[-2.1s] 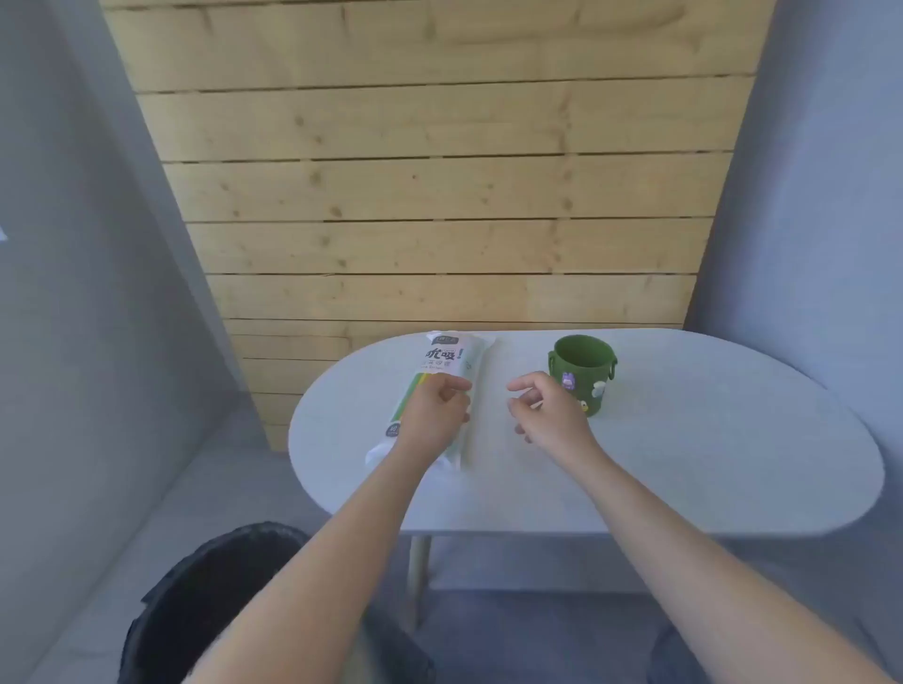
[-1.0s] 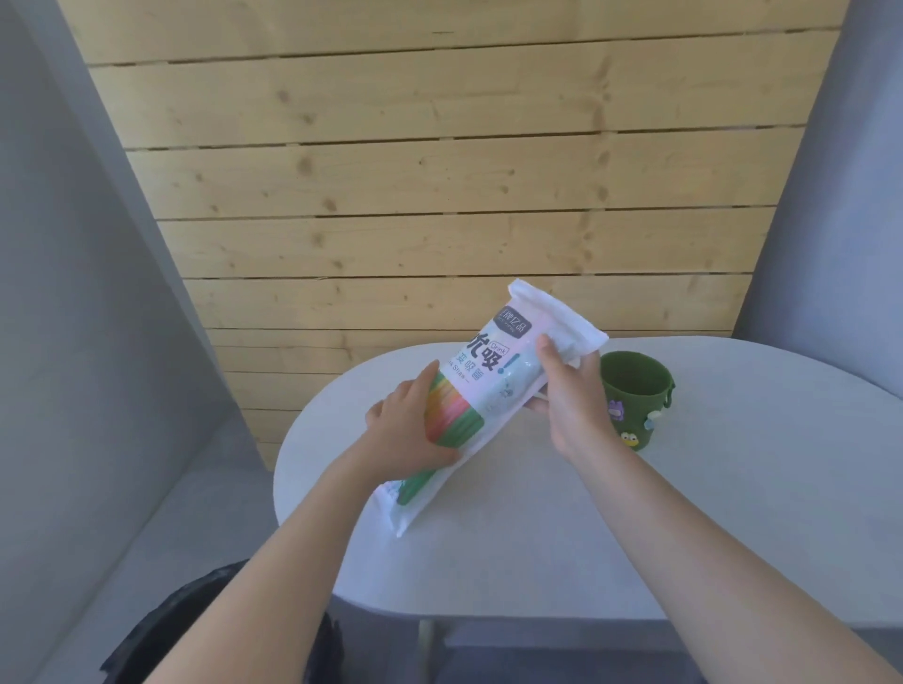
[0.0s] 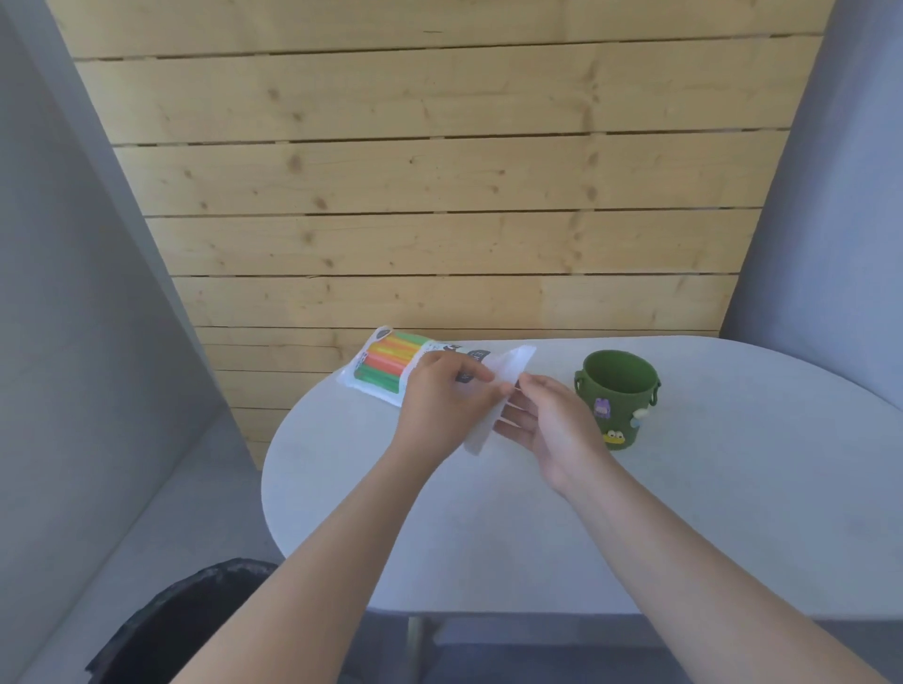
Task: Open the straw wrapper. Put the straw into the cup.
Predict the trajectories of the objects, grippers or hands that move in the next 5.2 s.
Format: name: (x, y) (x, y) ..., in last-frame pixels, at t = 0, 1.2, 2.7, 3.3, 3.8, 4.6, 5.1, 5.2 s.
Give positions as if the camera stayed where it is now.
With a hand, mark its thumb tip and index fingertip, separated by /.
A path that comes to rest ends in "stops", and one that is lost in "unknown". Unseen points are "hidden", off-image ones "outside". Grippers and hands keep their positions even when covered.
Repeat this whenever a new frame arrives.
plastic straw package: (430, 369) (449, 368) (455, 347) (393, 344) (385, 318) (428, 339) (395, 322) (389, 306)
left hand: (506, 382)/(491, 375) (444, 346)/(452, 357) (485, 379)/(471, 316) (443, 377)/(475, 327) (471, 342)/(519, 304) (512, 372)/(453, 303) (456, 303)/(459, 310) (458, 298)/(440, 296)
right hand: (519, 379)/(504, 381) (495, 388)/(489, 394) (522, 343)/(514, 330) (548, 336)/(532, 333) (552, 352)/(517, 349) (547, 332)/(543, 328) (530, 336)/(508, 343) (542, 332)/(490, 338)

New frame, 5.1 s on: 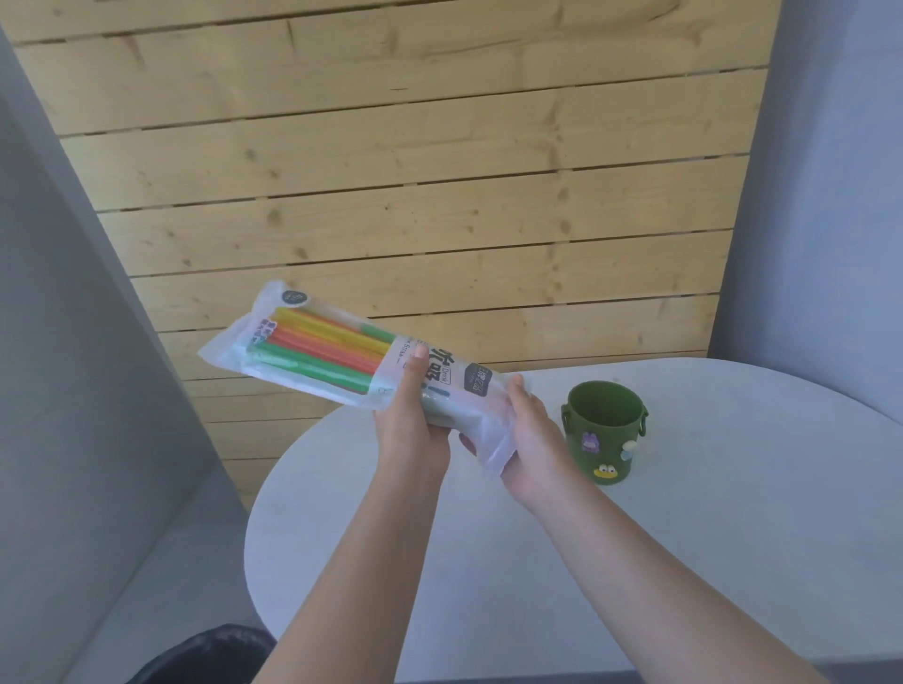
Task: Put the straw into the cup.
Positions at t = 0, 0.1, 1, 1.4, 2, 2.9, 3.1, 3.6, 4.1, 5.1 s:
plastic straw package: (372, 369) (365, 354) (364, 401) (368, 411) (392, 417) (396, 431) (389, 433) (395, 439) (404, 439) (412, 442)
bunch of green, yellow and pink straws: hidden hidden (520, 374) (536, 365) (592, 368) (607, 374) (623, 371) (686, 376) (746, 379) (804, 393)
left hand: (431, 347)/(437, 353) (433, 343)/(417, 340) (401, 368)/(409, 366) (406, 374)/(410, 370) (419, 378)/(431, 379) (435, 400)/(442, 396) (430, 401)/(432, 399) (429, 405)/(431, 402) (444, 404)/(446, 402) (456, 405)/(457, 402)
right hand: (510, 374)/(490, 382) (521, 370)/(472, 377) (546, 350)/(533, 349) (584, 320)/(553, 330) (633, 313)/(634, 317) (639, 318)/(645, 339) (687, 311)/(684, 322) (790, 318)/(788, 319) (877, 335)/(872, 344) outside

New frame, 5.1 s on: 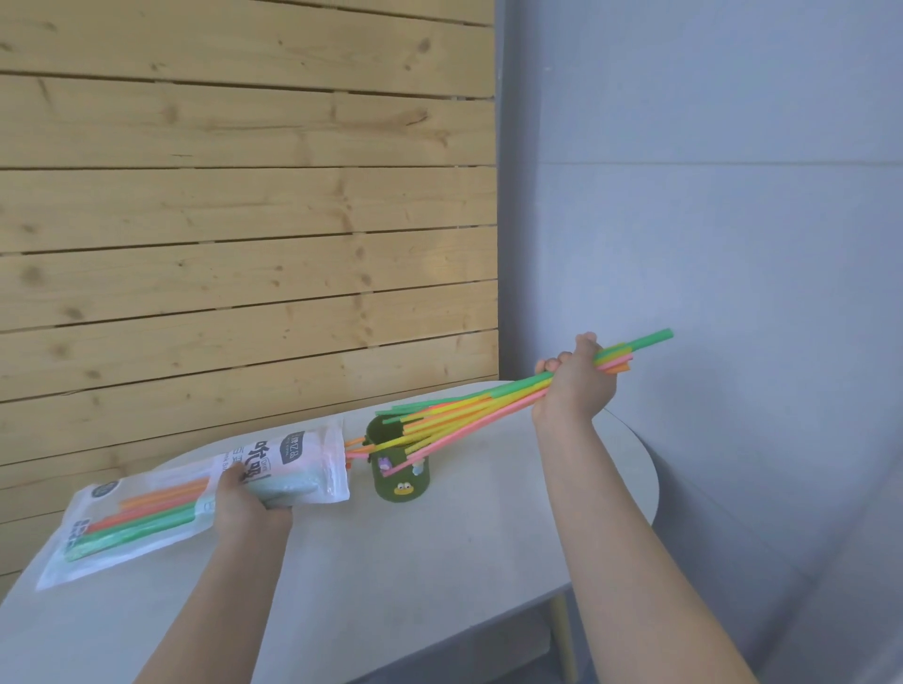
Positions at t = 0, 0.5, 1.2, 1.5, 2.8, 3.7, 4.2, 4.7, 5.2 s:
plastic straw package: (205, 498) (201, 494) (201, 493) (200, 493) (222, 491) (238, 483) (244, 481) (259, 476) (261, 475)
bunch of green, yellow and pink straws: (515, 396) (498, 364) (491, 338) (512, 328) (451, 352) (432, 365) (425, 383) (447, 387) (462, 388)
left hand: (256, 451)/(255, 448) (255, 452)/(255, 451) (253, 451)/(255, 449) (252, 451)/(255, 451) (271, 451)/(274, 451) (279, 448)/(283, 449) (286, 446)/(290, 446) (301, 442)/(303, 443) (303, 442)/(305, 443)
right hand: (581, 335)/(575, 345) (567, 274)/(545, 286) (547, 240)/(533, 268) (569, 238)/(554, 259) (469, 263)/(466, 293) (435, 295)/(443, 302) (429, 293)/(437, 293) (490, 295)/(472, 311) (514, 305)/(493, 327)

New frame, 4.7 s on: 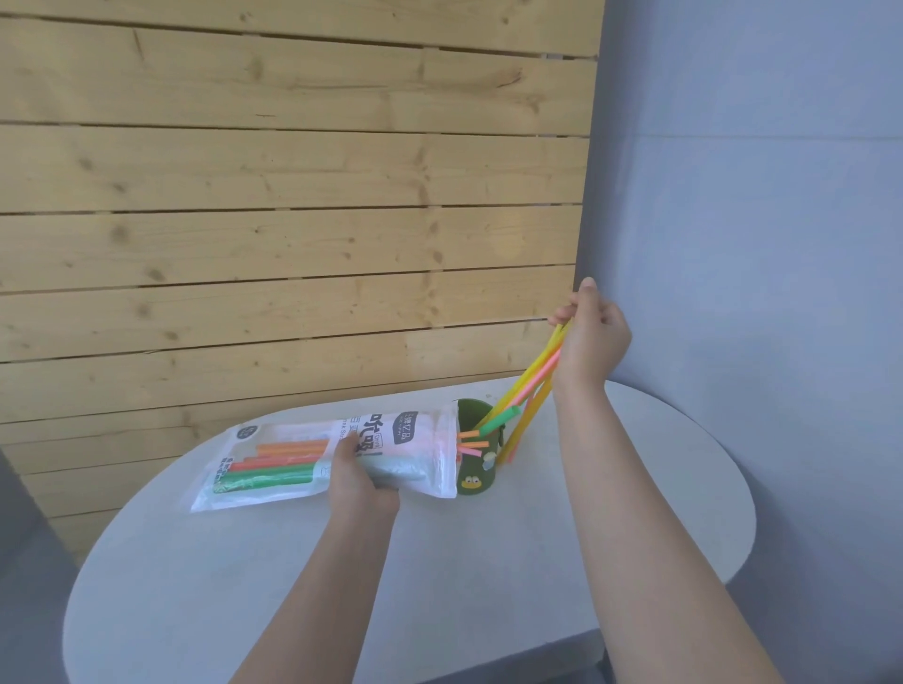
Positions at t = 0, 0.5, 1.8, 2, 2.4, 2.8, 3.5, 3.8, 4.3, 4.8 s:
plastic straw package: (330, 456) (333, 456) (334, 454) (331, 455) (322, 460) (319, 465) (292, 466) (268, 467) stops
bunch of green, yellow and pink straws: (533, 384) (548, 385) (563, 385) (584, 388) (643, 391) (682, 406) (549, 360) (508, 406) (506, 417) (507, 433)
left hand: (372, 426)/(373, 426) (374, 425)/(376, 427) (375, 425)/(377, 425) (372, 424)/(374, 425) (370, 427)/(372, 426) (368, 429)/(372, 429) (337, 429)/(342, 429) (315, 430)/(318, 430) stops
right hand: (592, 285)/(570, 302) (618, 298)/(589, 321) (629, 289)/(588, 327) (661, 272)/(619, 307) (715, 279)/(696, 324) (764, 305)/(765, 353) (530, 247)/(540, 283) (482, 291)/(494, 345) (475, 350)/(490, 394) (541, 349)/(527, 397)

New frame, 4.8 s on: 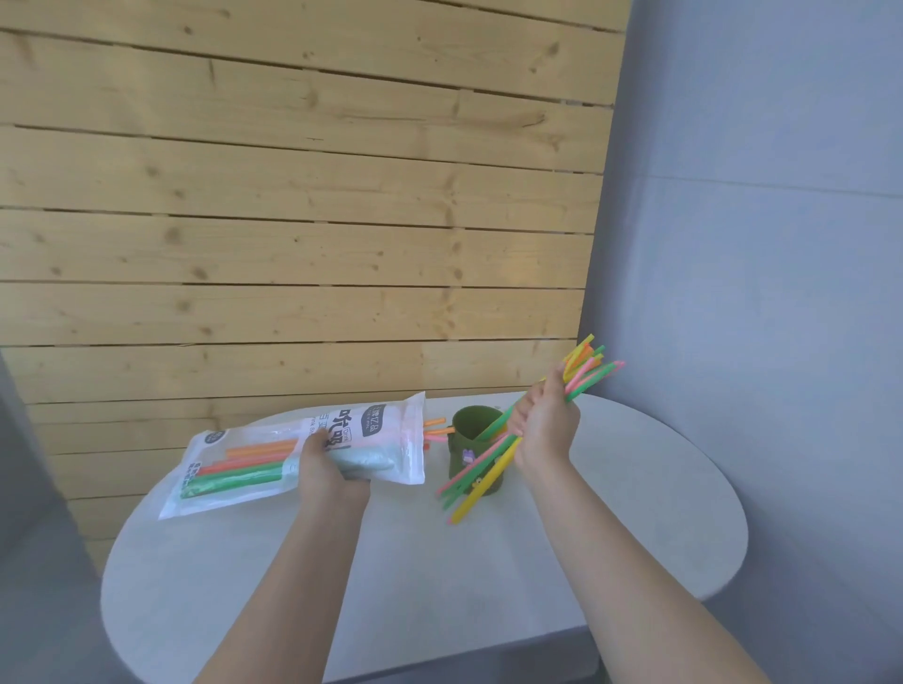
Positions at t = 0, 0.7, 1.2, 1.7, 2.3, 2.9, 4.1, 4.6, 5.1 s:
plastic straw package: (298, 453) (289, 453) (298, 449) (300, 448) (303, 450) (308, 443) (277, 364) (286, 410) (308, 428)
bunch of green, yellow and pink straws: (519, 434) (560, 366) (528, 369) (515, 379) (518, 380) (517, 395) stops
bunch of orange and pink straws: hidden hidden hidden hidden hidden hidden (425, 439) (445, 408) (460, 383)
left hand: (340, 423)/(344, 423) (332, 420)/(335, 417) (337, 419)/(340, 418) (338, 419)/(341, 418) (343, 419)/(346, 420) (344, 412)/(349, 408) (327, 358)/(310, 348) (337, 386)/(340, 385) (339, 398)/(340, 394)
right hand: (554, 360)/(540, 402) (641, 293)/(607, 338) (554, 299)/(533, 348) (499, 322)/(526, 310) (539, 298)/(532, 301) (545, 301)/(560, 273) (439, 402)/(422, 411) (449, 376)/(441, 384) (516, 340)/(500, 341)

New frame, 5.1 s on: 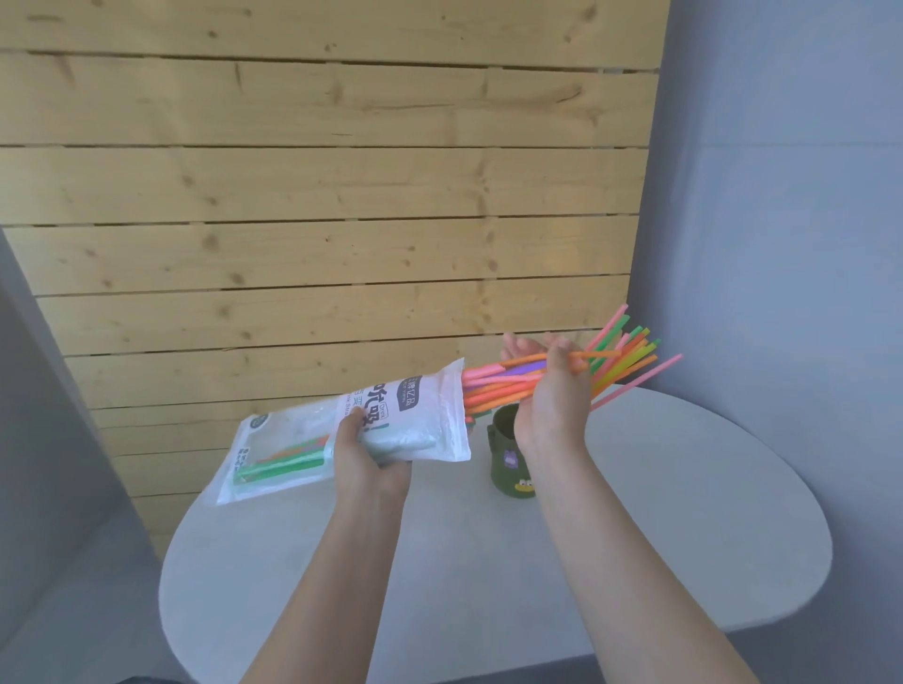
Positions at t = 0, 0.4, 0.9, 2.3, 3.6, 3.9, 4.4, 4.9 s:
plastic straw package: (346, 433) (369, 433) (378, 438) (343, 445) (346, 440) (346, 439) (343, 436) (326, 392)
bunch of orange and pink straws: (501, 384) (486, 347) (552, 344) (599, 333) (526, 352) (531, 359) (533, 375) (533, 375)
left hand: (376, 401)/(376, 397) (386, 400)/(399, 392) (393, 403)/(410, 398) (374, 412)/(378, 413) (379, 407)/(382, 407) (379, 408)/(382, 406) (381, 402)/(384, 400) (376, 375)/(376, 366)
right hand: (560, 336)/(543, 337) (536, 281)/(514, 318) (649, 248)/(629, 307) (668, 225)/(643, 292) (553, 281)/(546, 295) (557, 297)/(557, 314) (532, 310)/(532, 294) (480, 401)/(455, 396)

